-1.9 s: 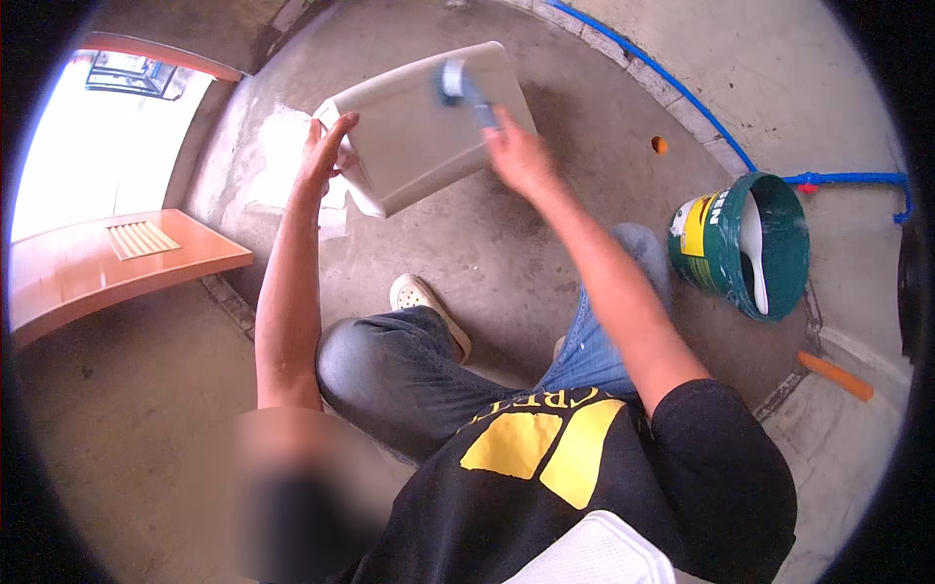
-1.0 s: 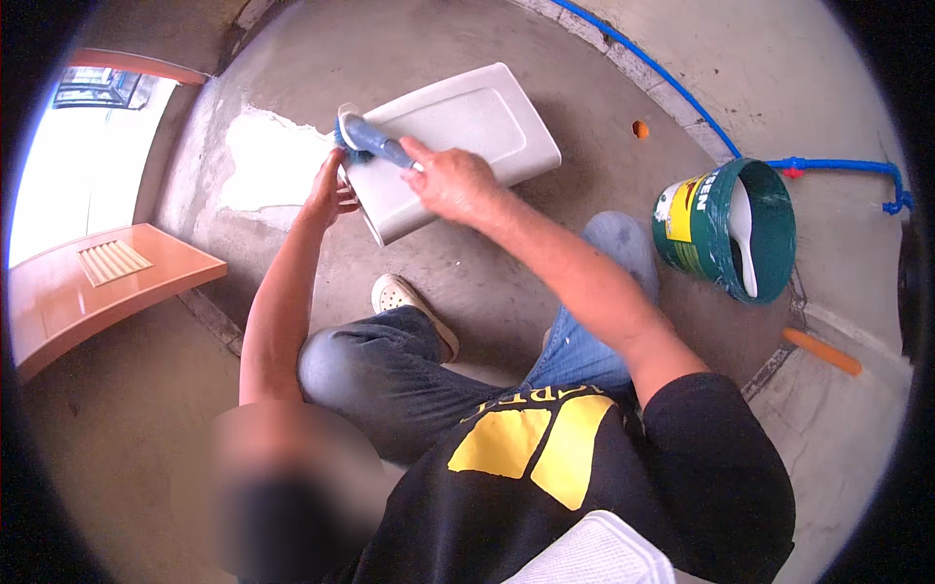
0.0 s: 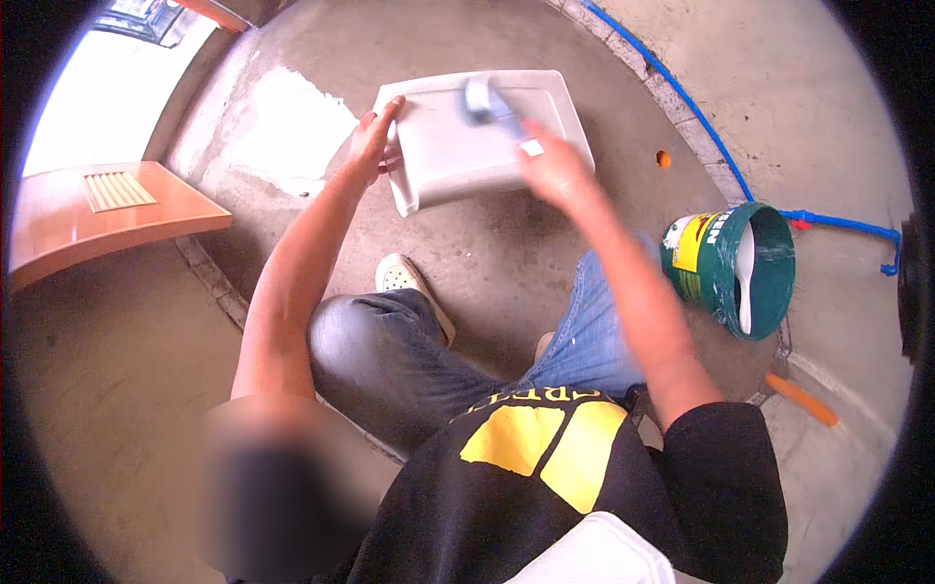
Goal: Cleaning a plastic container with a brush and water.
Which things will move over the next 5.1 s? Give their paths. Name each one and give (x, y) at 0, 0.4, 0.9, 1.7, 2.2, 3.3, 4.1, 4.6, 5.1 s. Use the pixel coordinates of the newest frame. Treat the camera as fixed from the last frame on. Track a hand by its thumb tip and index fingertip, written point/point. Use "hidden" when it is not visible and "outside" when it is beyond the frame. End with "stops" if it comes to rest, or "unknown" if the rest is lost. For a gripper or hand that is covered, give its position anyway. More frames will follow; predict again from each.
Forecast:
white plastic bin: (479, 139) (472, 139) (485, 135) (491, 126) (495, 123) (493, 119) (481, 117) (521, 147) (516, 109)
blue and white scrub brush: (505, 117) (520, 112) (587, 134) (463, 75) (507, 73) (513, 155) (648, 143) (649, 120) (645, 81)
left hand: (402, 100)/(386, 116) (402, 102)/(380, 114) (406, 89)/(391, 109) (441, 107)/(395, 85) (443, 108)/(400, 84) (435, 93)/(399, 81) (378, 92)/(392, 103) (401, 109)/(434, 121) (390, 64)/(420, 80)
right hand: (523, 148)/(531, 127) (537, 149)/(544, 132) (592, 164)/(601, 153) (506, 116)/(514, 99) (528, 110)/(536, 103) (555, 190)/(558, 151) (643, 147)/(641, 151) (643, 122)/(628, 122) (622, 82)/(628, 85)

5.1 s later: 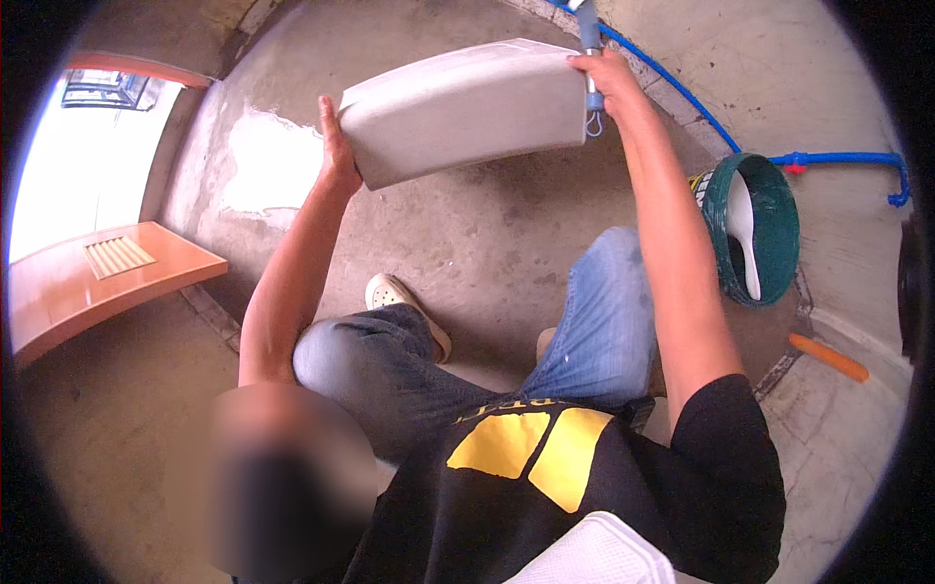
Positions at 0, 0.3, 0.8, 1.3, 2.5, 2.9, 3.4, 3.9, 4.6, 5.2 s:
white plastic bin: (462, 111) (471, 115) (482, 113) (488, 114) (580, 75) (544, 77) (526, 67) stops
blue and white scrub brush: (592, 51) (573, 48) (445, 155) (605, 76) (696, 110) (702, 112) (600, 52) (547, 58) (462, 52) (483, 40)
white plastic water dipper: (741, 225) (741, 225) (741, 225) (741, 225) (741, 225) (741, 225) (741, 225) (741, 225) (729, 219) (795, 162)
left hand: (328, 98)/(367, 104) (376, 119)/(361, 127) (389, 142)/(396, 160) (421, 132)/(383, 106) (522, 95)/(515, 70) (485, 109)/(470, 77) (471, 70)/(452, 71) (553, 15)/(559, 37) (493, 55)/(483, 53) (505, 42)/(495, 37)
right hand: (568, 57)/(576, 59) (558, 64)/(575, 58) (493, 159)/(478, 129) (583, 79)/(598, 79) (675, 112)/(674, 121) (709, 115)/(687, 109) (583, 40)/(575, 41) (675, 130)/(666, 122) (732, 246)/(740, 249) (794, 201)/(794, 221)

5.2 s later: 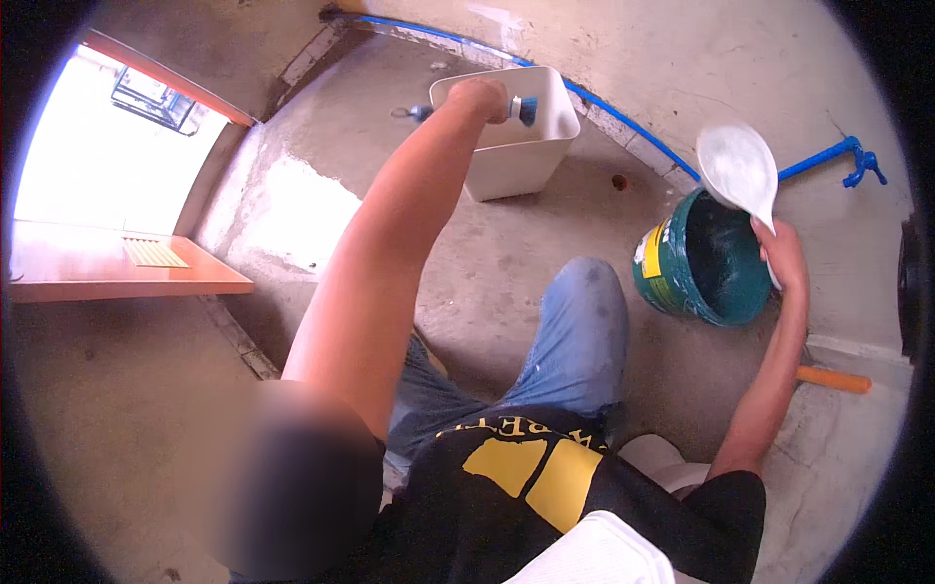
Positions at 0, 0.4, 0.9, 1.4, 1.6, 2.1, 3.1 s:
white plastic bin: (511, 136) (511, 136) (511, 136) (511, 136) (511, 136) (511, 136) (493, 176)
blue and white scrub brush: (479, 109) (489, 106) (474, 107) (468, 108) (476, 100) (519, 85) (484, 172)
white plastic water dipper: (741, 178) (611, 71) (547, 60) (724, 189) (742, 275) (703, 242) (703, 242)
left hand: (496, 110)/(489, 106) (510, 110)/(508, 99) (499, 114)/(493, 105) (493, 113)/(476, 111) (500, 97)/(474, 119) (501, 52)/(501, 69) (451, 113)/(452, 100)
right hand: (753, 218)/(756, 237) (653, 97)/(672, 97) (607, 76)/(617, 68) (736, 243)/(747, 251) (749, 303)/(762, 317) (528, 99)/(523, 109) (488, 187)/(493, 173)

